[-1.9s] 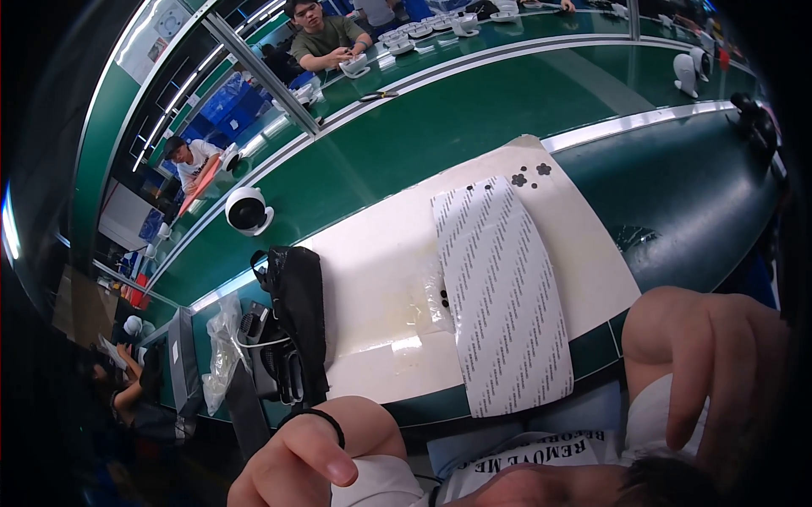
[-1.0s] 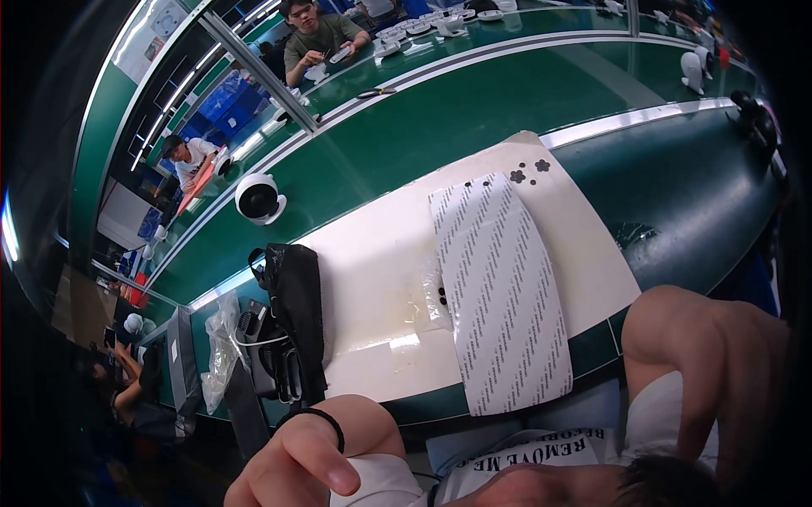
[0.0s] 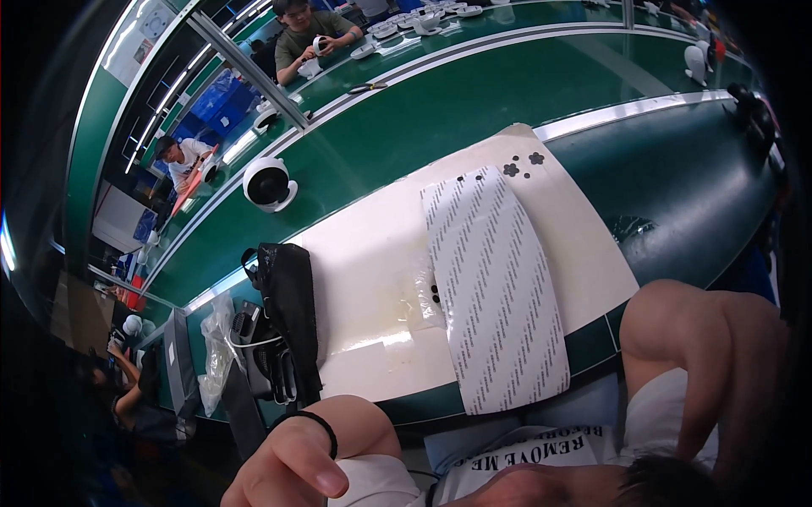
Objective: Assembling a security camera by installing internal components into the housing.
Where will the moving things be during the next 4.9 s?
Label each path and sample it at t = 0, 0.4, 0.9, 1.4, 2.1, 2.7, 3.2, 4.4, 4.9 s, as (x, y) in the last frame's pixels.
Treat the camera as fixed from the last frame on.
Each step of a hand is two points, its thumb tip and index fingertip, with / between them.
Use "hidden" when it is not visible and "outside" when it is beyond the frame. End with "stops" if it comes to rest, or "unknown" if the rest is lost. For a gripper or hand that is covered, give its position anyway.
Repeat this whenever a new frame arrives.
right hand: (704, 460)/(735, 441) (678, 482)/(712, 464) (681, 473)/(717, 453) (683, 468)/(720, 448) unknown

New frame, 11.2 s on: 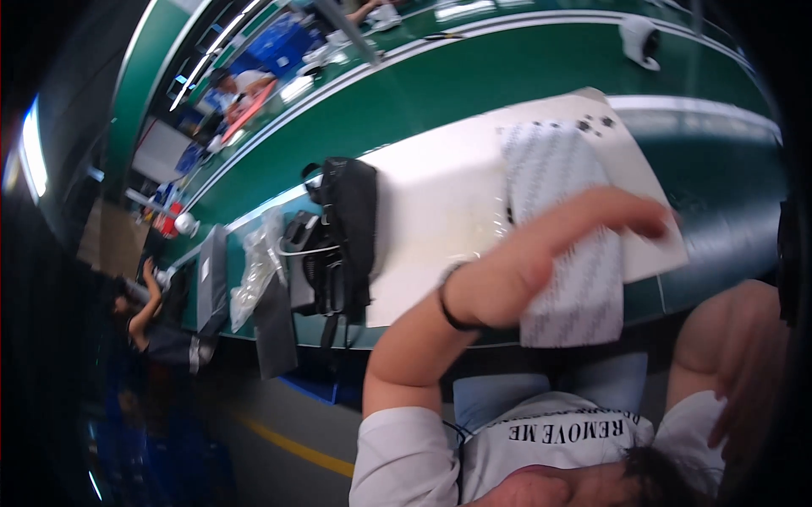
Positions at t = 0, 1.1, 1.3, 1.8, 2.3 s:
left hand: (545, 265)/(652, 216) (491, 241)/(486, 221) (490, 244)/(483, 225) (484, 241)/(476, 224) (471, 235)/(464, 220)

